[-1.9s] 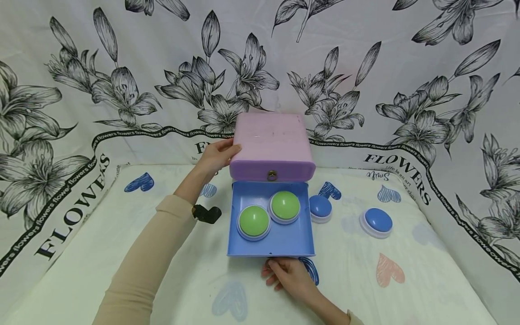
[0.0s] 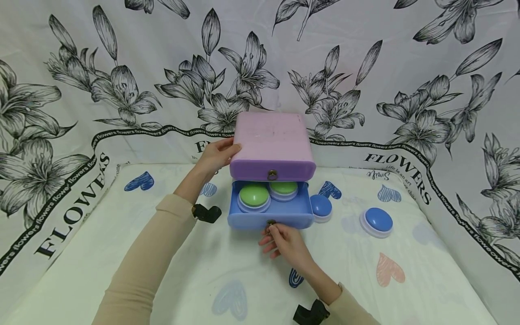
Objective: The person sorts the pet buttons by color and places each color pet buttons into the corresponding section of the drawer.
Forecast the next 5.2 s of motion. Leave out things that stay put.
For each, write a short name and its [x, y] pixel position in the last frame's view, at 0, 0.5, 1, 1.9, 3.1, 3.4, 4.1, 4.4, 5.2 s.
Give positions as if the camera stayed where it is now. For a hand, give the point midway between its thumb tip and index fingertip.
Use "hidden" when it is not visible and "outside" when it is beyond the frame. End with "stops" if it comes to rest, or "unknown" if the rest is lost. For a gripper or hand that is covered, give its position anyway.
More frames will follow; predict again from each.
blue plastic drawer: [271, 211] [270, 205] [269, 200] [270, 192] stops
right hand: [260, 231] [258, 223] [259, 214] [259, 201] [258, 197] [257, 196] [259, 200] [265, 205] [260, 210]

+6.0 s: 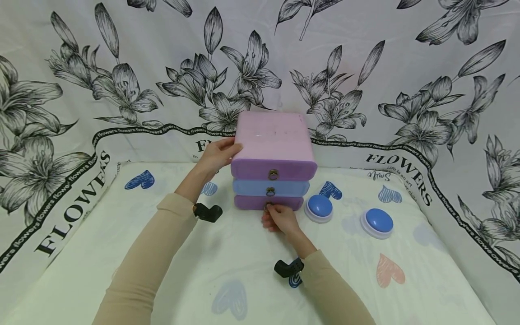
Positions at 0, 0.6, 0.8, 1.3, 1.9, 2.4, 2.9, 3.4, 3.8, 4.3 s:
purple plastic drawer: [269, 203] [269, 204] [269, 205] [269, 208] [270, 212] [270, 216] [270, 220] [270, 224] [270, 226] [270, 229]
right hand: [259, 210] [260, 213] [261, 213] [260, 220] [262, 231] [263, 239] [263, 246] [262, 254] [262, 261] [262, 268]

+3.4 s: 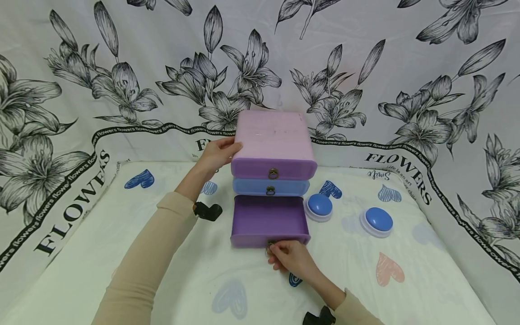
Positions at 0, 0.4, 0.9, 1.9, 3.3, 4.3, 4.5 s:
right hand: [262, 253] [262, 260] [262, 267] [265, 274] [299, 226] [317, 199] [317, 201]

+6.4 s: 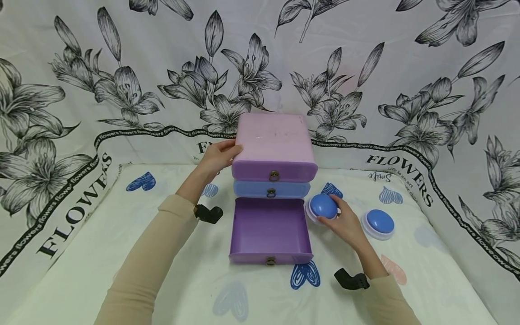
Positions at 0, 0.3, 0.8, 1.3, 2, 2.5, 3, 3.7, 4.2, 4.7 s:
blue pet button: [323, 209] [317, 212] [301, 218] [287, 221] [260, 228] [254, 229] stops
right hand: [319, 207] [314, 211] [298, 216] [284, 220] [256, 226] [249, 227] [247, 226] [250, 219] [264, 215] [296, 210]

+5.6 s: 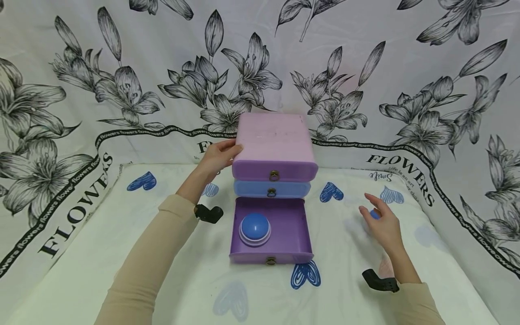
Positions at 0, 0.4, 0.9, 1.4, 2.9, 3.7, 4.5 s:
blue pet button: [379, 222] [379, 222] [379, 223] [379, 223] [326, 215] [292, 215] [284, 218]
right hand: [358, 200] [377, 207] [380, 218] [380, 222] [325, 214] [289, 214] [279, 216]

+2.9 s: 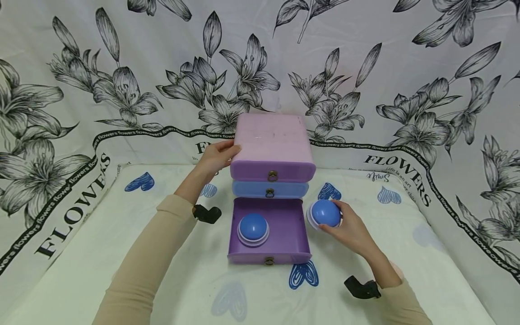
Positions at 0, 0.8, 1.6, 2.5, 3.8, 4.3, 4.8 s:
blue pet button: [324, 215] [289, 215] [282, 218] stops
right hand: [322, 214] [287, 214] [277, 216] [276, 215] [273, 241] [273, 276] [273, 274]

